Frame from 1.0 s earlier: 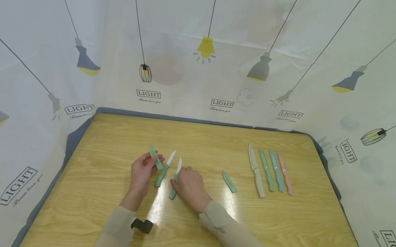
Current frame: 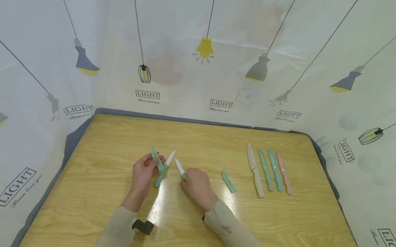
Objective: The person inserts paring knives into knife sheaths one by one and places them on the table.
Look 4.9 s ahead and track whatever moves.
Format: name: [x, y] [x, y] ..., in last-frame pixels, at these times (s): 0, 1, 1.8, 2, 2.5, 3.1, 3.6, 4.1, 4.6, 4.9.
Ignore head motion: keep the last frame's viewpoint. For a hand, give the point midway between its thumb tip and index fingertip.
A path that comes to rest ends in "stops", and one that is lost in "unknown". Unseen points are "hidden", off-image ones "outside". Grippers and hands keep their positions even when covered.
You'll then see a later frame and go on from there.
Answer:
mint green knife sheath: [157, 159] [176, 159] [186, 159] [188, 159] [188, 161] [191, 159] [189, 160] [190, 160] [192, 161] [193, 162]
green-handled paring knife with white blade: [184, 176] [201, 177] [209, 184] [211, 184] [214, 183] [215, 183] [213, 184] [213, 185] stops
left hand: [161, 154] [178, 153] [189, 153] [190, 153] [186, 152] [190, 152] [191, 153] [193, 154] [195, 155] [195, 155]
right hand: [188, 179] [201, 177] [208, 183] [209, 182] [211, 181] [211, 181] [211, 183] [211, 184] stops

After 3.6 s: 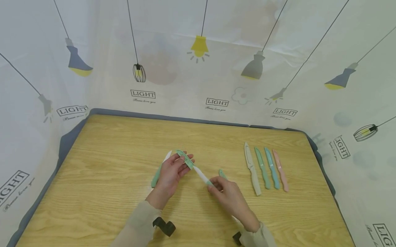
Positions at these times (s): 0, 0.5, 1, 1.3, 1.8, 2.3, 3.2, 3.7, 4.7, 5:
mint green knife sheath: [186, 159] [187, 160] [189, 161] [190, 162] [192, 162] [193, 162] stops
left hand: [187, 153] [189, 153] [192, 155] [192, 155] [195, 156] [195, 156] [197, 157] stops

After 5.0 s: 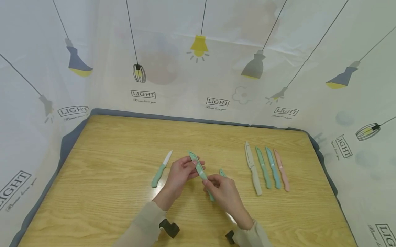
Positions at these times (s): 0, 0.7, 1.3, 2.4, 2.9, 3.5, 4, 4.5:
mint green knife sheath: [196, 163] [202, 163] [229, 156] [236, 155] stops
green-handled paring knife with white blade: [204, 179] [210, 177] [233, 168] [238, 164] [239, 168] stops
mint green knife sheath: [222, 173] [222, 173] [222, 173] [222, 173] [222, 173] [222, 173] [230, 187] hidden
left hand: [199, 158] [204, 158] [195, 159] [190, 160] [203, 163] [223, 169] [228, 172] [224, 172]
right hand: [204, 178] [211, 177] [232, 169] [240, 170] [241, 165] [248, 168] stops

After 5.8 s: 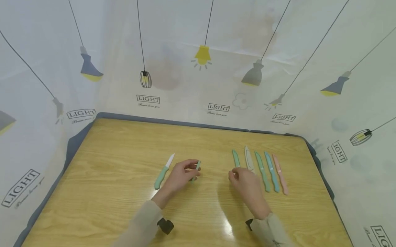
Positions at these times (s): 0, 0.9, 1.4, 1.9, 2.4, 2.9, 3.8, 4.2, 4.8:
mint green knife sheath: [197, 169] [147, 168] [137, 169] [133, 171] [132, 172] [132, 172] [143, 169] [154, 169] [169, 165]
green-handled paring knife with white blade: [165, 172] [165, 172] [165, 172] [164, 171] [164, 171] [169, 169] [181, 170] [190, 173] [200, 179]
left hand: [199, 163] [150, 159] [140, 160] [137, 162] [135, 163] [136, 163] [146, 160] [157, 159] [172, 156]
right hand: [230, 170] [186, 169] [174, 170] [166, 171] [166, 172] [172, 171] [183, 174] [192, 174] [201, 179]

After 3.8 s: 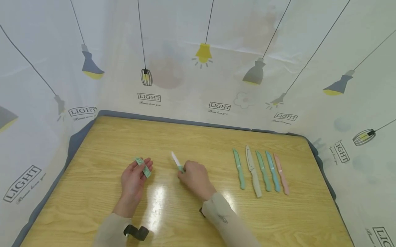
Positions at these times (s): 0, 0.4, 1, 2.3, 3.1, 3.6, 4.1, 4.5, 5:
mint green knife sheath: [143, 167] [155, 167] [170, 163] [184, 160] [187, 162] stops
green-handled paring knife with white blade: [181, 169] [190, 172] [200, 178] [200, 186] [200, 184] [200, 183] [199, 181] stops
left hand: [147, 158] [158, 158] [172, 155] [186, 152] [189, 153] [190, 154] [191, 154] stops
right hand: [183, 173] [192, 173] [201, 178] [201, 183] [200, 182] [200, 181] [199, 180] [198, 177] [198, 176]

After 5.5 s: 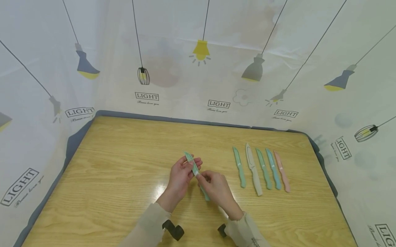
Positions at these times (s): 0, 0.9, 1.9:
mint green knife sheath: [192, 163] [196, 164] [223, 154]
green-handled paring knife with white blade: [198, 177] [203, 177] [224, 164]
right hand: [198, 174] [202, 175] [224, 168]

